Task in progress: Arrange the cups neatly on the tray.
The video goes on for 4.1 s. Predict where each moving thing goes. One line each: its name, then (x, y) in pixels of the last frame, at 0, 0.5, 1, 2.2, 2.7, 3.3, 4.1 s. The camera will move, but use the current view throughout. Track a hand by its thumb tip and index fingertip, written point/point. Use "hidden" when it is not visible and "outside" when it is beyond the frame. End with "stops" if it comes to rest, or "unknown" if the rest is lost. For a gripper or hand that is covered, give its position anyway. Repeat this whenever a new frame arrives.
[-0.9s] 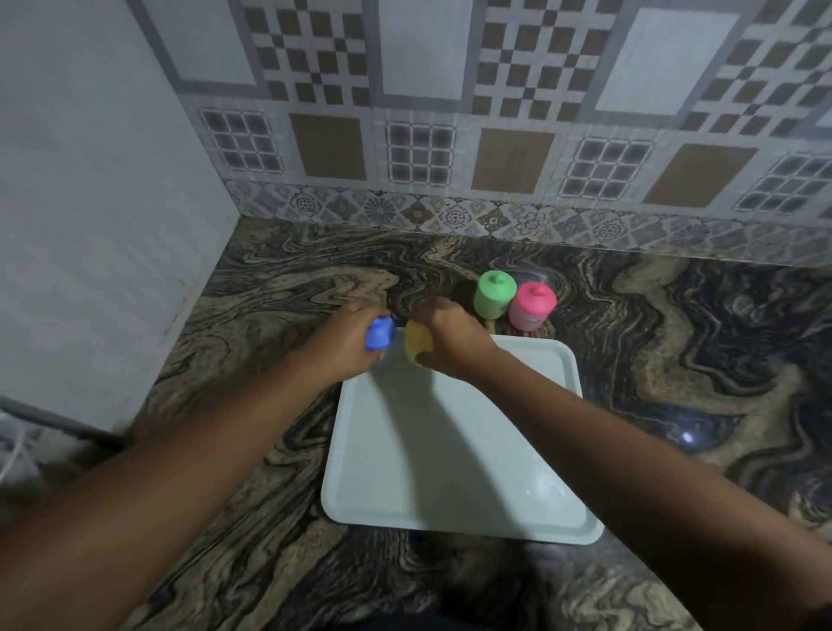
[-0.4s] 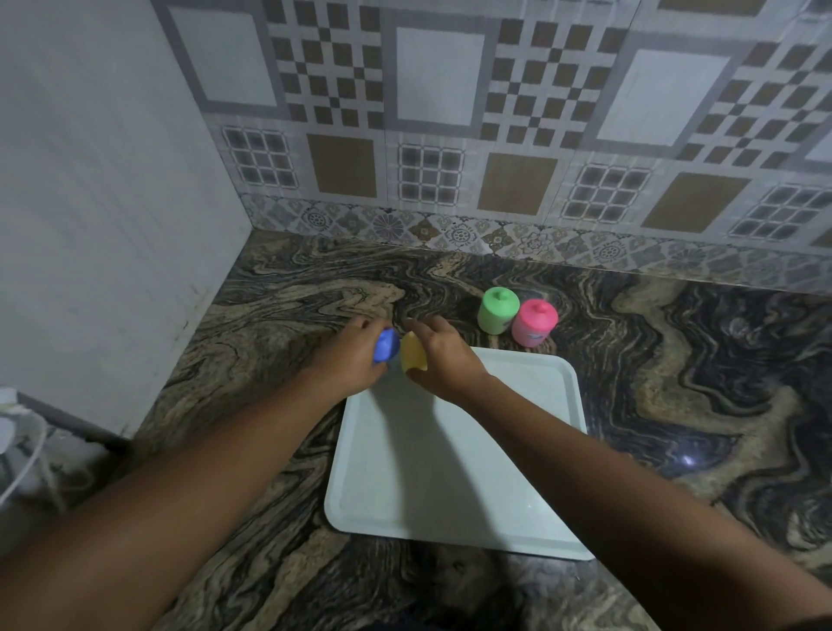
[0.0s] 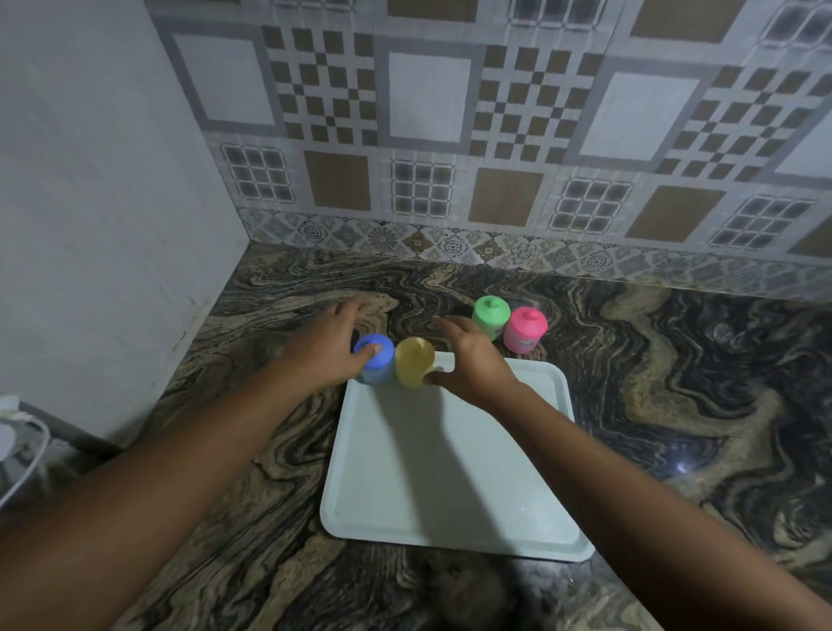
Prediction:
blue lidded cup: (373, 358) (373, 358) (373, 358) (373, 358) (373, 358) (377, 338) (389, 258)
yellow lidded cup: (413, 362) (413, 362) (413, 362) (413, 362) (413, 362) (418, 342) (424, 262)
green lidded cup: (490, 316) (501, 313) (501, 316) (453, 365) (453, 365) (456, 347) (456, 267)
pink lidded cup: (525, 329) (525, 326) (529, 323) (493, 370) (493, 370) (495, 351) (489, 270)
pale rectangular tray: (455, 453) (455, 453) (455, 453) (455, 453) (455, 453) (459, 428) (456, 329)
left hand: (380, 346)/(361, 292) (508, 331)/(499, 280) (499, 332)/(504, 298) (479, 367)/(458, 311) (357, 432)/(343, 409) (344, 413)/(359, 396) (364, 315)/(370, 301)
right hand: (425, 382)/(437, 318) (511, 351)/(532, 304) (517, 337)/(532, 306) (506, 401)/(535, 344) (569, 472)/(578, 446) (578, 454)/(580, 446) (552, 346)/(552, 337)

